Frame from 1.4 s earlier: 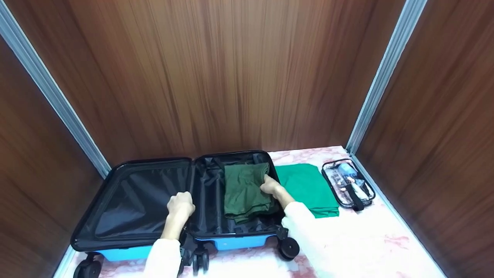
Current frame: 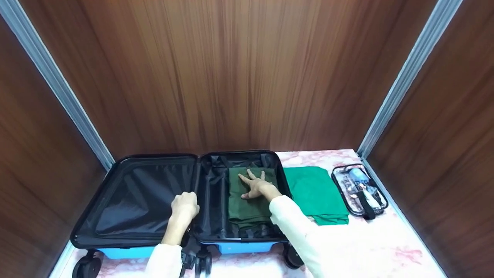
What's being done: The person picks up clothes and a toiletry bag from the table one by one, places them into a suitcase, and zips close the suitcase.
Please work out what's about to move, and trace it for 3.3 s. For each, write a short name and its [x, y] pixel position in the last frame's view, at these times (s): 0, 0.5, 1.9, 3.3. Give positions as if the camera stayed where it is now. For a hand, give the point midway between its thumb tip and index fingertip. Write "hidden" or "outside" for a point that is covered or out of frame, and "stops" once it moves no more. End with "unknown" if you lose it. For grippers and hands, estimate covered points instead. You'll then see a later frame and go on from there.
right hand: [244, 183] [257, 173] [273, 196] [337, 182]

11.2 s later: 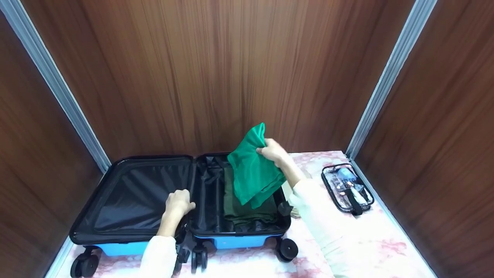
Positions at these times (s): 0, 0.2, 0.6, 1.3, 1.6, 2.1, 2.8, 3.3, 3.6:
folded bright green garment: [254, 168] [243, 174] [224, 179] [243, 191] [246, 192] stops
right hand: [260, 147] [249, 152] [234, 156] [264, 173] [269, 175] [257, 187] [265, 185] [283, 174] [295, 173]

